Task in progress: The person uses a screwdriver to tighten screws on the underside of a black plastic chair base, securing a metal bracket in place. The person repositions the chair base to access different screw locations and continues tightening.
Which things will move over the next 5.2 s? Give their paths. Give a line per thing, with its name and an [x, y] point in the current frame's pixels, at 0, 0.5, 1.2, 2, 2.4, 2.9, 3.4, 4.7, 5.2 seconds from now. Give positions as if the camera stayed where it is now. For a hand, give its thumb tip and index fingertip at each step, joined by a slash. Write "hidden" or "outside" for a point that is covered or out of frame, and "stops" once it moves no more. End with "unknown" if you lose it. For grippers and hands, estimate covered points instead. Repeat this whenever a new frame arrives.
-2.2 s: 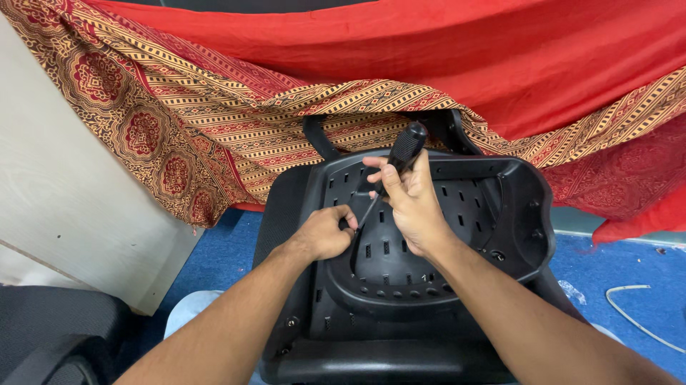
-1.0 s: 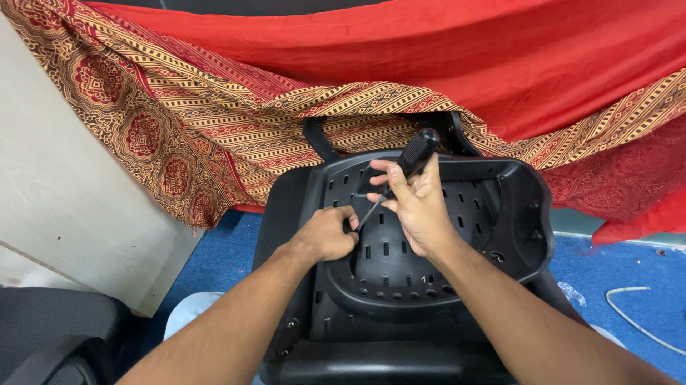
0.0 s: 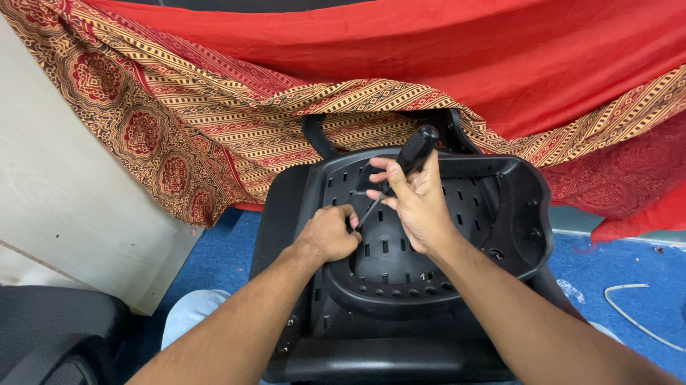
black-handled screwdriver: [396, 174] [394, 173] [394, 176] [395, 178] [392, 174] [377, 171] [365, 170] stops
left hand: [354, 238]/[351, 228] [354, 236]/[350, 230] [356, 240]/[346, 228] [355, 234]/[344, 233] [355, 242]/[352, 223] [353, 205]/[357, 194] [363, 195]/[362, 190] [362, 179]/[368, 175] [369, 176]/[366, 170]
right hand: [390, 165]/[405, 142] [383, 166]/[400, 143] [377, 164]/[385, 167] [406, 145]/[403, 144] [395, 146]/[415, 115] [386, 149]/[399, 103] [372, 140]/[373, 102] [369, 136]/[367, 108] [359, 137]/[371, 113]

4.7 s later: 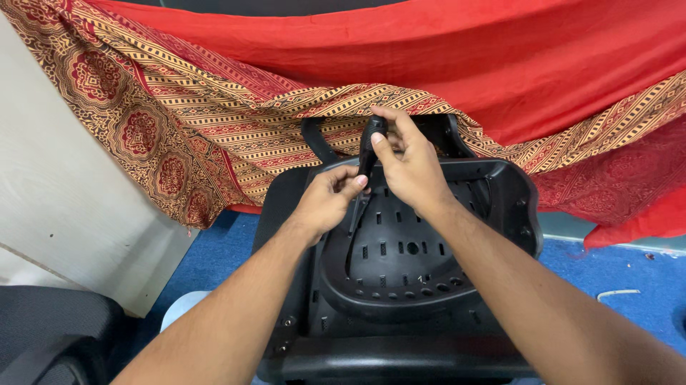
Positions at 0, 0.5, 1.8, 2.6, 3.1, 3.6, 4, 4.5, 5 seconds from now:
left hand: [365, 180]/[371, 177] [372, 178]/[369, 172] [346, 239]/[346, 242] stops
right hand: [374, 138]/[373, 110] [364, 139]/[376, 116] [351, 141]/[361, 115] [348, 142]/[362, 114] [357, 139]/[360, 114] [364, 138]/[365, 118] [352, 142]/[355, 118] [355, 139]/[352, 114] [340, 143]/[351, 120]

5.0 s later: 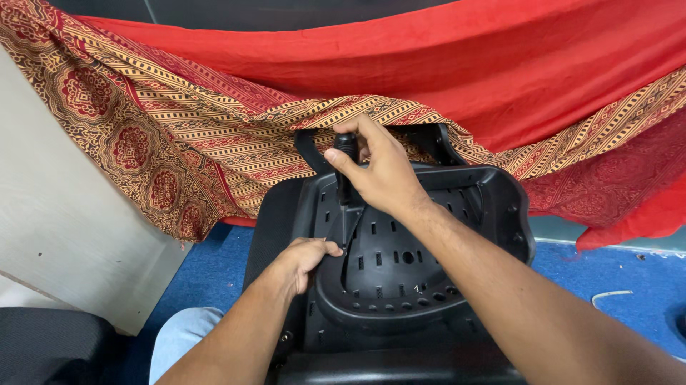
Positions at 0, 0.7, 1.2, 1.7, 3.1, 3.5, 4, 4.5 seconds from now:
left hand: [339, 251]/[339, 249] [339, 251]/[332, 245] [342, 250]/[342, 245] [340, 251]/[340, 245] [340, 250]/[340, 249] [346, 212]/[336, 181] [356, 187]/[350, 179] [367, 185]/[353, 168]
right hand: [329, 156]/[339, 133] [336, 158]/[350, 131] [331, 166]/[338, 131] [349, 152]/[355, 129] [330, 149]/[360, 129] [334, 153]/[352, 124] [353, 147]/[351, 125] [339, 154]/[359, 131]

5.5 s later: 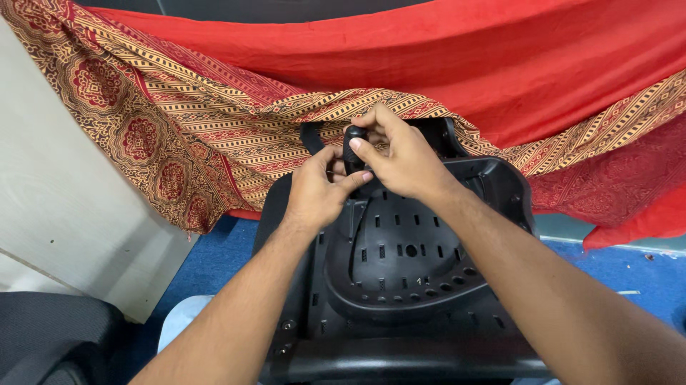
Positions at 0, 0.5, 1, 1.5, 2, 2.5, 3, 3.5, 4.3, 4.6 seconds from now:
black-handled screwdriver: [354, 171] [352, 170] [354, 172] [352, 172] [349, 175] [351, 174] [347, 175] [348, 175] [386, 166] [466, 214]
left hand: [368, 177]/[354, 163] [370, 175]/[349, 164] [374, 178]/[358, 156] [369, 178]/[361, 170] [369, 182]/[345, 182] [368, 183]/[359, 168] [363, 184]/[355, 170] [364, 182]/[362, 176] [395, 180]/[391, 173] [378, 204]/[378, 198]
right hand: [351, 143]/[355, 127] [339, 148]/[361, 128] [349, 147]/[355, 126] [350, 147]/[351, 126] [341, 152]/[354, 129] [341, 150]/[360, 125] [348, 148]/[339, 125] [346, 149]/[347, 127] [409, 116]/[412, 104] [447, 143]/[441, 157]

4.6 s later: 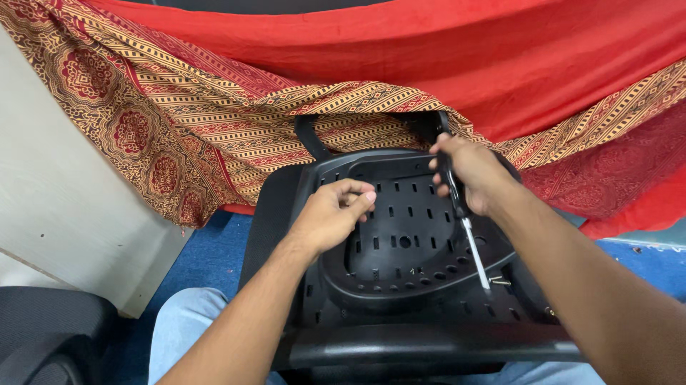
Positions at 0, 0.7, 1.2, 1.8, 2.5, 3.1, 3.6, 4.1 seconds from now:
black-handled screwdriver: [460, 207] [495, 252] [493, 249] [491, 251] [481, 254] [412, 240] [440, 235] [406, 264]
left hand: [373, 198]/[372, 192] [384, 245]/[386, 244] [385, 259]/[387, 259] [380, 272]/[381, 271] [410, 275]/[389, 259] [414, 275]/[391, 262] [359, 227]/[361, 229] [337, 264]/[347, 273]
right hand: [441, 136]/[435, 151] [415, 274]/[419, 264] [416, 272]/[415, 263] [413, 269]/[413, 262] [413, 260]/[414, 258] [415, 259]/[411, 250] [419, 244]/[416, 238] [357, 270]/[356, 260]

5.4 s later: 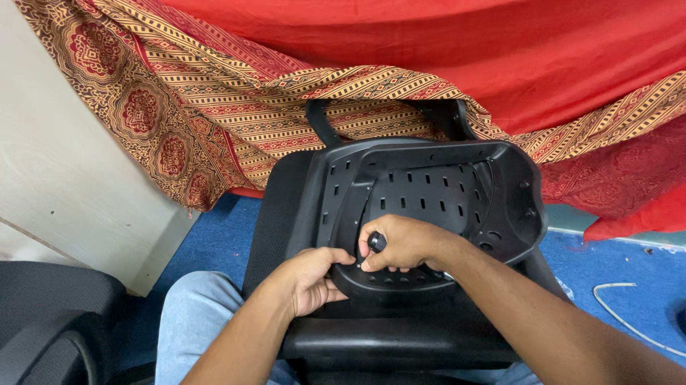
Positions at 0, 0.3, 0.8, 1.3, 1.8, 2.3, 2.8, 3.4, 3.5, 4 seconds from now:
black-handled screwdriver: [413, 261] [428, 251] [393, 208] [395, 190] [392, 193] [391, 194] [395, 196] stops
right hand: [365, 272]/[367, 260] [376, 229]/[373, 217] [379, 149]/[383, 139] [398, 131]/[407, 120] [393, 136]/[403, 127] [385, 137]/[399, 127] [395, 133]/[417, 127] [398, 151]/[416, 122] [397, 153]/[417, 126] [400, 151]/[423, 132]

